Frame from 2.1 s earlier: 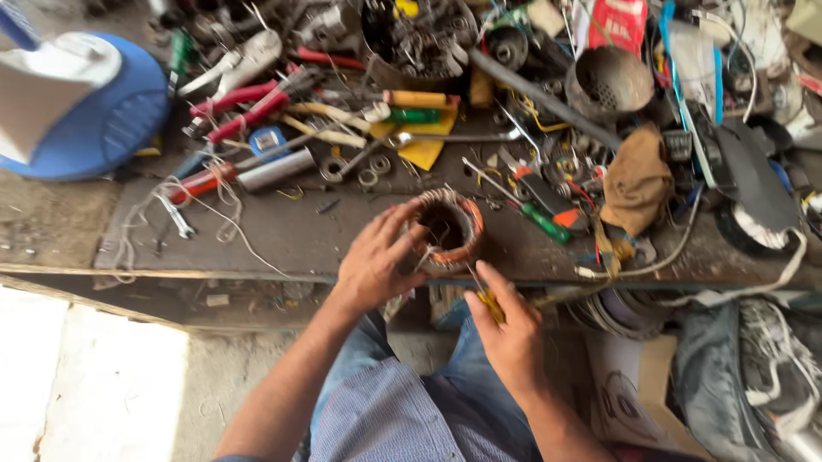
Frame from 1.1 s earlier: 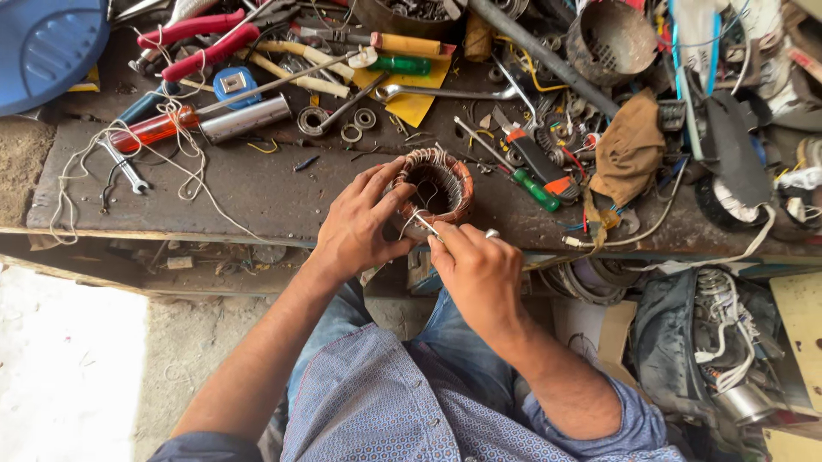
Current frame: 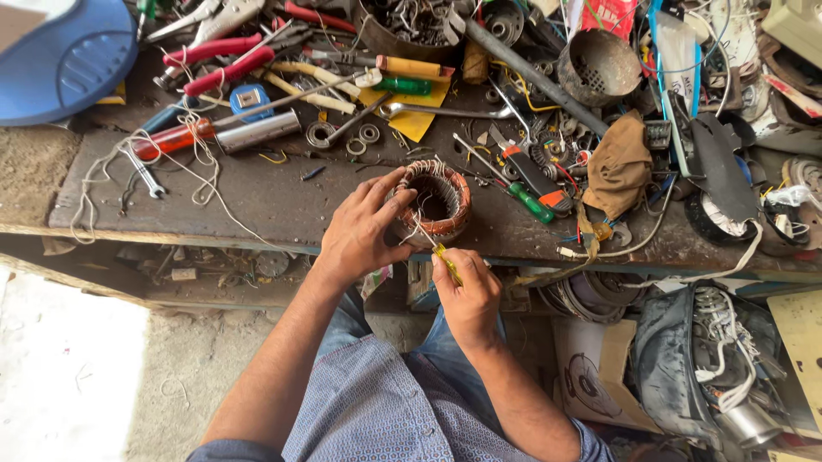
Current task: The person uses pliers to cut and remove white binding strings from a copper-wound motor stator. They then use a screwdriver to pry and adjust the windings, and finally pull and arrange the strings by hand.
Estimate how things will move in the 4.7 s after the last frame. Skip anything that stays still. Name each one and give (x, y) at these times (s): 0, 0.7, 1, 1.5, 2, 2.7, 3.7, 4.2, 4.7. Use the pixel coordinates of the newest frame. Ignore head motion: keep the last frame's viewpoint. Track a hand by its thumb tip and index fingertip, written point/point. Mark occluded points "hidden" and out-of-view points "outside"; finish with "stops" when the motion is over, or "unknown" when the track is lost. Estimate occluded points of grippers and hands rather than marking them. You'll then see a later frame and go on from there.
yellow-handled screwdriver: (441, 252) (444, 249) (462, 229) (489, 200) (490, 209) (496, 207) (510, 214) (506, 213) (503, 212)
white binding string: (412, 231) (412, 228) (424, 222) (449, 214) (445, 220) (446, 220) (281, 274) (328, 289) (399, 214)
left hand: (408, 250)/(412, 192) (404, 248)/(410, 188) (407, 250)/(411, 183) (408, 219)/(394, 218) (401, 220)/(395, 212) (410, 220)/(402, 219) (116, 313)/(88, 306) (254, 362)/(226, 333) (400, 223)/(389, 216)
right hand: (436, 258)/(445, 254) (432, 249)/(443, 250) (468, 234)/(472, 236) (502, 195)/(504, 207) (501, 200)/(502, 211) (511, 199)/(507, 212) (531, 201)/(520, 213) (528, 203)/(518, 211) (522, 201)/(512, 212)

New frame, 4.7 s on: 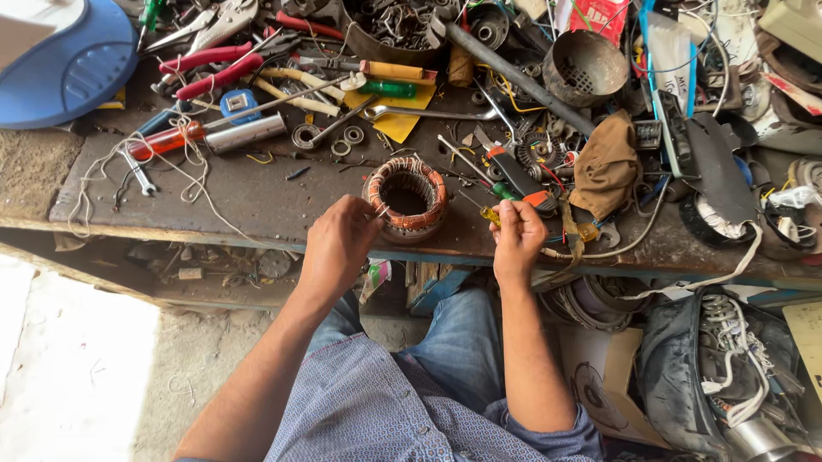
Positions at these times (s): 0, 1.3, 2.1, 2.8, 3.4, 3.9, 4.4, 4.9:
white binding string: (381, 213) (405, 219) (404, 220) (312, 242) (320, 326) (368, 230) (344, 301) (399, 255)
left hand: (380, 221)/(370, 215) (377, 218)/(373, 212) (374, 214)/(362, 208) (246, 272)/(228, 239) (225, 435)/(206, 432) (355, 246)/(338, 217) (428, 247)/(426, 210) (383, 178)/(379, 172)

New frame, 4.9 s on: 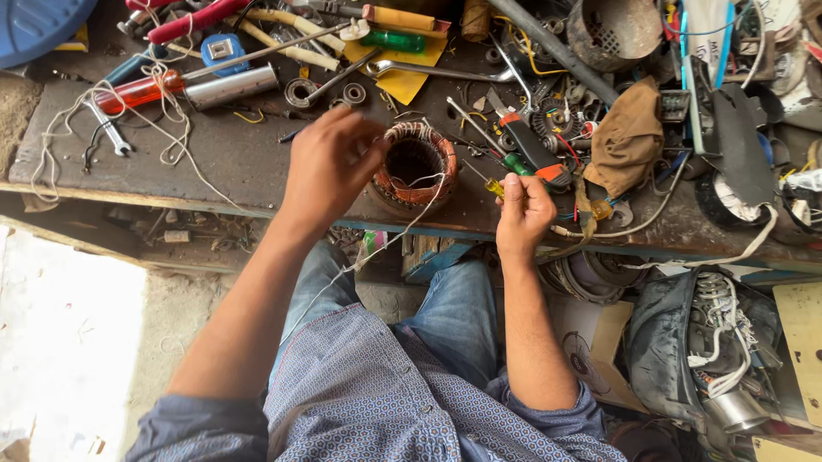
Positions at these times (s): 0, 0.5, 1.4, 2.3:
white binding string: (403, 231) (404, 225) (409, 223) (337, 257)
left hand: (388, 145)/(384, 138) (373, 181)/(371, 174) (372, 178)/(370, 174) (203, 416)/(179, 408)

